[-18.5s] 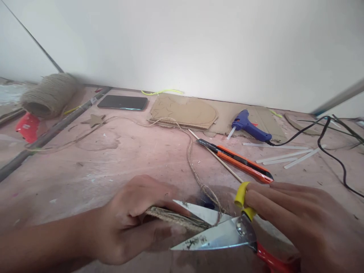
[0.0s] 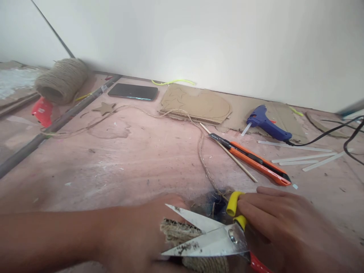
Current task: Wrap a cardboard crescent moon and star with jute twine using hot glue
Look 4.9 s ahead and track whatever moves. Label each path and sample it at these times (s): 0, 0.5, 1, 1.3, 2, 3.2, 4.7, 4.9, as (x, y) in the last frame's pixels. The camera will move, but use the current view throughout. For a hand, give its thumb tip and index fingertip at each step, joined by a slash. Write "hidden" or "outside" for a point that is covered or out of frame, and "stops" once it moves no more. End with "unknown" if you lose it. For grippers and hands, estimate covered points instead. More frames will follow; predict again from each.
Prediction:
scissors with red and yellow handles: (233, 237) (248, 212) (238, 209) (225, 212) hidden (240, 165) (244, 154) (243, 152)
twine-wrapped cardboard crescent moon: (198, 245) (199, 247) (182, 166) (187, 166) stops
right hand: (236, 244)/(242, 240) (246, 238)/(253, 232) (230, 212)/(255, 211) (234, 207)/(247, 214) unknown

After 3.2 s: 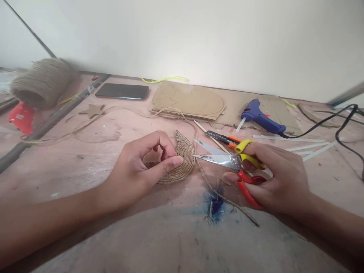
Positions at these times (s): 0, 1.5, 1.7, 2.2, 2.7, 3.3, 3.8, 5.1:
scissors with red and yellow handles: (236, 162) (239, 150) (238, 149) (237, 150) (251, 145) (265, 139) (262, 139) (266, 139)
left hand: (182, 158)/(171, 163) (198, 194)/(181, 193) (188, 180)/(183, 186) unknown
right hand: (226, 167)/(246, 166) (230, 158)/(251, 160) (230, 158)/(252, 160) (228, 158)/(247, 158) (233, 149)/(255, 152) (241, 147)/(261, 151) (239, 146)/(260, 151) (240, 146)/(263, 150)

